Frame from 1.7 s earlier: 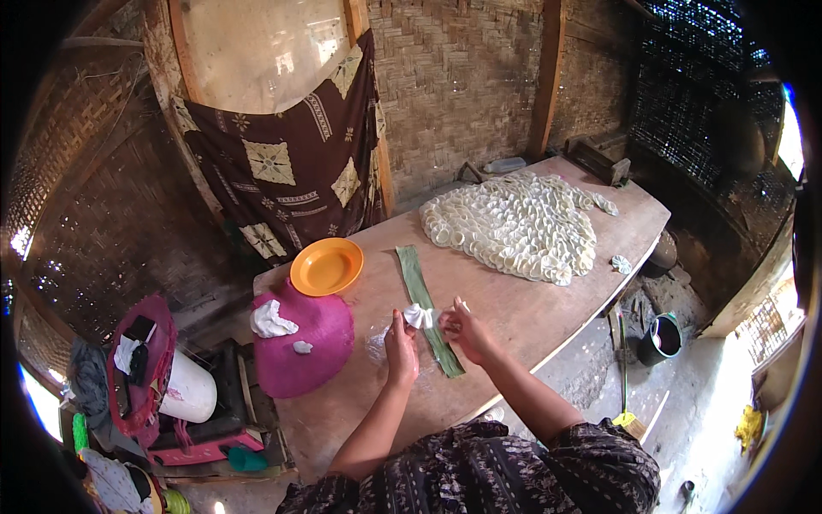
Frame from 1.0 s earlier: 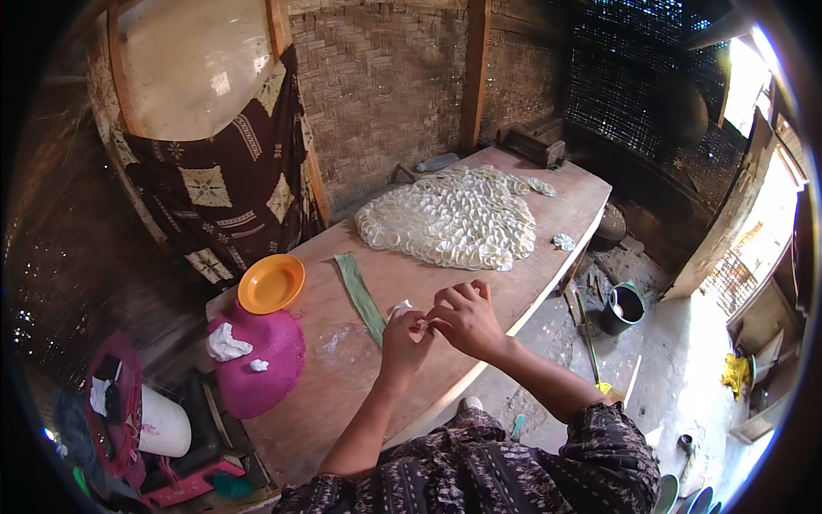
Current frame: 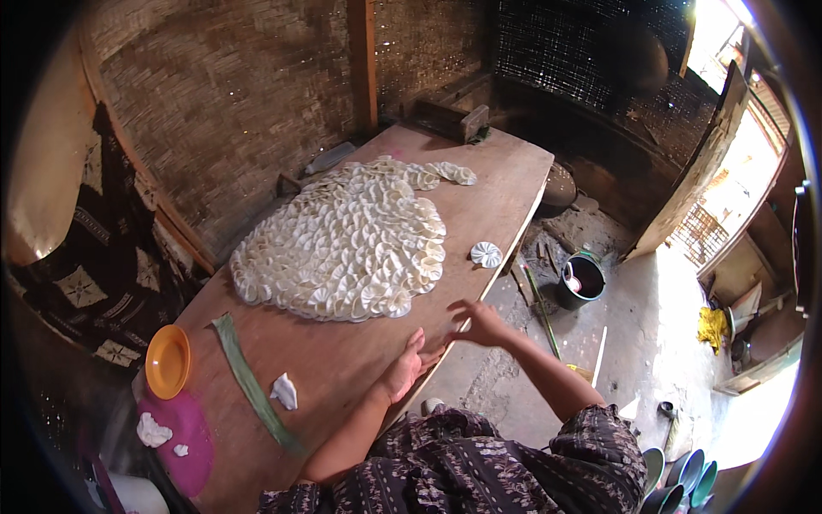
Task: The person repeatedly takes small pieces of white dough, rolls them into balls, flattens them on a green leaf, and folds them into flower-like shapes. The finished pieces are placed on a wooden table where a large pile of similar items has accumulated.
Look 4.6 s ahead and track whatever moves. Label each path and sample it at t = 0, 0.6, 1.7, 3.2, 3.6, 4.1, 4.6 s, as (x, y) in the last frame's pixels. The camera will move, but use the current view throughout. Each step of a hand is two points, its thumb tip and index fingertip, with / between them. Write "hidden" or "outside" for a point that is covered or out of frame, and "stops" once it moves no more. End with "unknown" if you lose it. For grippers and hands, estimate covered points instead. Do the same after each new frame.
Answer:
pleated dough flower: (485, 254) (486, 256) (468, 248) (426, 210) hidden hidden hidden
left hand: (414, 331)/(421, 324) (408, 293)/(410, 287) (407, 286)/(416, 283) (394, 303)/(360, 277) (326, 334)/(304, 319) (315, 356)/(309, 352) (262, 432)/(257, 426)
right hand: (449, 335)/(452, 322) (508, 268)/(488, 259) (470, 243)/(473, 228) (428, 216)/(432, 189) (427, 191)/(427, 180) (357, 254)/(350, 246) (298, 392)/(295, 372)

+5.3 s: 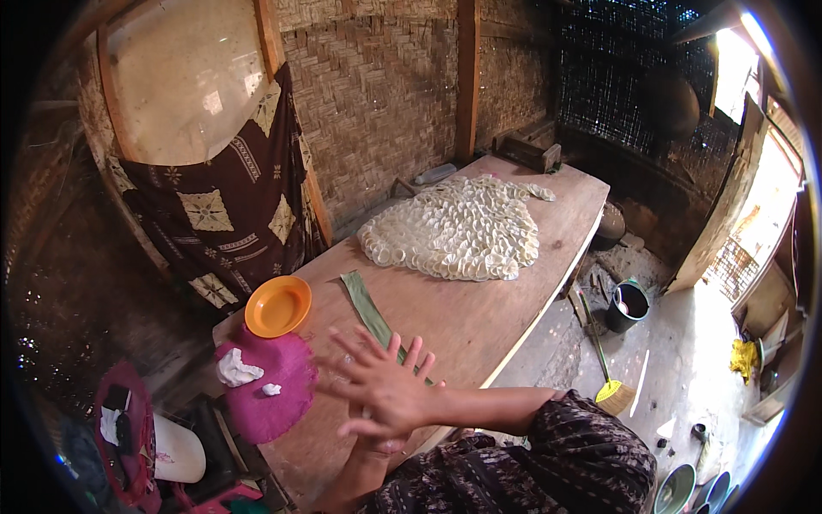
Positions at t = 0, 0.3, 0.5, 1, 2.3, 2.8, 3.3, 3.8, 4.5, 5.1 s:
white dough lump: hidden hidden hidden hidden (355, 393) (378, 342) (400, 358) (371, 312) (386, 337) (358, 289)
clear plastic sheet: hidden hidden hidden hidden (332, 389) (350, 363) (382, 378) (355, 333) (382, 361) (367, 301)
left hand: (357, 380)/(377, 348) (286, 382)/(297, 326) (311, 381)/(330, 321) (288, 382)/(308, 337) (326, 368)/(342, 352) (404, 379)/(404, 365) (441, 408)/(427, 391) (447, 409)/(429, 393) (444, 409)/(429, 394) (438, 403)/(424, 392)
right hand: (343, 425)/(321, 374) (308, 438)/(275, 377) (299, 412)/(273, 346) (316, 444)/(270, 377) (350, 369)/(347, 356) (374, 358)/(387, 354) (405, 381)/(402, 344) (369, 330)/(374, 302) (388, 353)/(381, 330) (352, 303)/(354, 283)

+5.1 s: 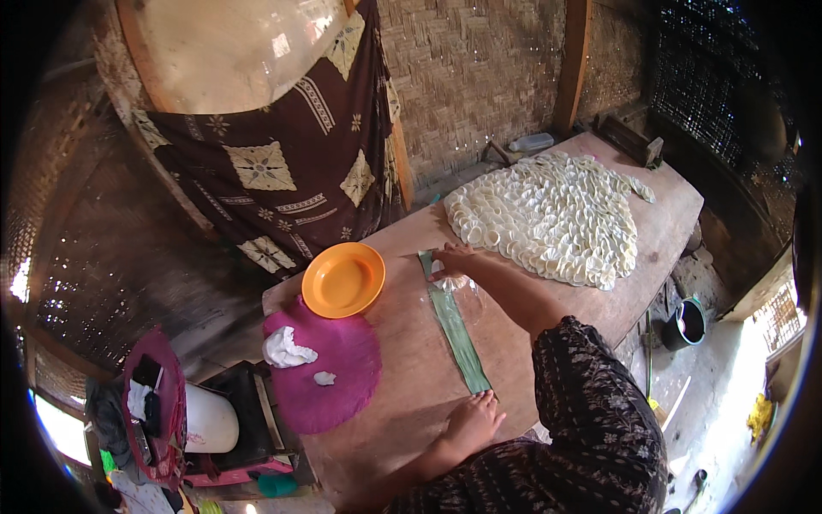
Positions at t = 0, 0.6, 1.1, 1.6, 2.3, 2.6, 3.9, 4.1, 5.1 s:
white dough lump: (439, 269) (488, 296) (479, 339) (504, 332) hidden hidden (511, 348) (495, 340) hidden
clear plastic sheet: (448, 285) (423, 376) (414, 414) stops
pleated dough flower: hidden hidden (459, 361) (460, 362) (494, 381) (517, 396) (587, 322) stops
left hand: (504, 415)/(491, 399) (428, 354)/(420, 343) (463, 354)/(465, 347) (474, 364)/(470, 357) (440, 363)/(483, 356) (475, 364)/(510, 373) (513, 353)/(517, 337) (478, 322)/(495, 325) (583, 377)/(597, 392)
right hand: (429, 283)/(433, 258) (479, 299)/(488, 289) (471, 340)/(476, 338) (494, 334)/(504, 328) (522, 364)/(512, 357) (532, 379)/(524, 371) (604, 302)/(595, 322) (601, 302)/(602, 305) (481, 459)/(488, 415)

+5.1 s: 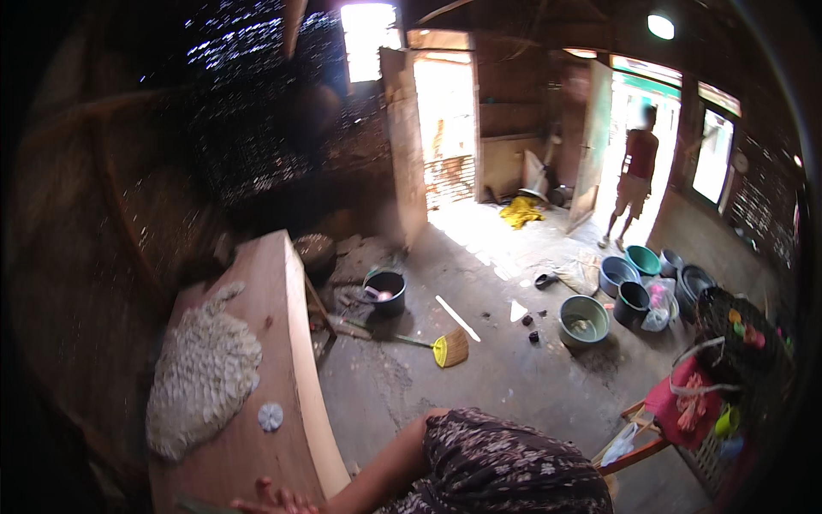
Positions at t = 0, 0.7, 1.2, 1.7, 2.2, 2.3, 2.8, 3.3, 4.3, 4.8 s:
white dough lump: hidden outside outside (225, 506) (260, 512) (252, 510) (207, 499) (227, 507) (246, 483) (246, 487)
pleated dough flower: hidden hidden hidden hidden hidden hidden hidden outside outside (237, 508)
left hand: (282, 451)/(306, 444) outside outside outside/(282, 509) (321, 509)/(299, 511) (321, 510)/(300, 511) (318, 510)/(300, 512) outside outside (248, 506)/(234, 502)
right hand: outside outside outside outside outside/(247, 503) outside/(240, 502) (219, 511)/(201, 492) outside/(231, 507) (246, 499)/(244, 496) (244, 501)/(233, 496)

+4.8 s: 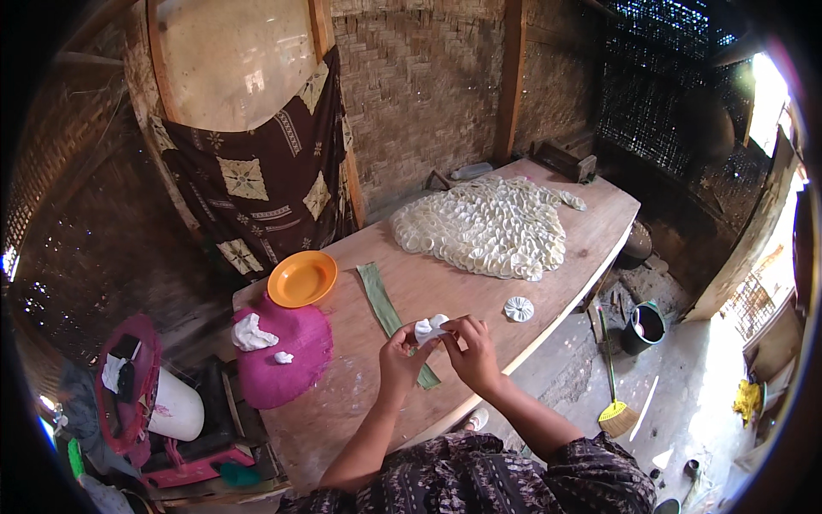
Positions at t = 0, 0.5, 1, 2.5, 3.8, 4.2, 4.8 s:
white dough lump: (439, 321) (439, 321) (439, 321) (439, 321) (439, 321) (443, 321) (431, 336)
pleated dough flower: (519, 308) (519, 308) (519, 308) (511, 306) (516, 300) (566, 220) hidden
pleated dough flower: (426, 332) (464, 346) (490, 332) hidden hidden hidden hidden
left hand: (434, 339)/(426, 324) (457, 345)/(466, 334) (483, 337)/(488, 326) (475, 315)/(484, 317) (517, 307)/(503, 280) (453, 327)/(441, 301) (436, 338)/(424, 333)
right hand: (442, 336)/(443, 325) (474, 348)/(468, 339) (515, 342)/(491, 324) (535, 322)/(513, 309) (521, 303)/(524, 282) (560, 221)/(573, 206) (547, 234)/(547, 231)

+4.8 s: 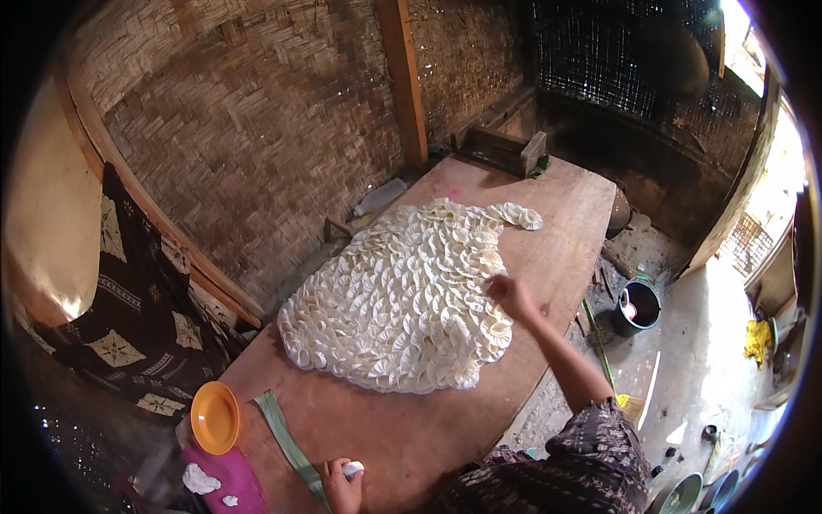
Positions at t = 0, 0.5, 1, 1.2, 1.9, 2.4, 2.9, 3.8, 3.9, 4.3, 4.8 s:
white dough lump: (352, 469) (394, 491) outside outside outside outside (223, 498) outside outside outside hidden
left hand: (358, 469)/(348, 459) (320, 493)/(297, 480) (249, 497)/(230, 484) (249, 503)/(233, 491) (217, 508)/(226, 499) (225, 504)/(233, 503) (205, 504)/(215, 488) outside outside outside outside
right hand: (486, 290)/(485, 282) (376, 456)/(372, 479) (298, 501)/(297, 510) (278, 500)/(272, 506) outside (252, 444)/(245, 416) (246, 445)/(236, 413) outside outside outside unknown

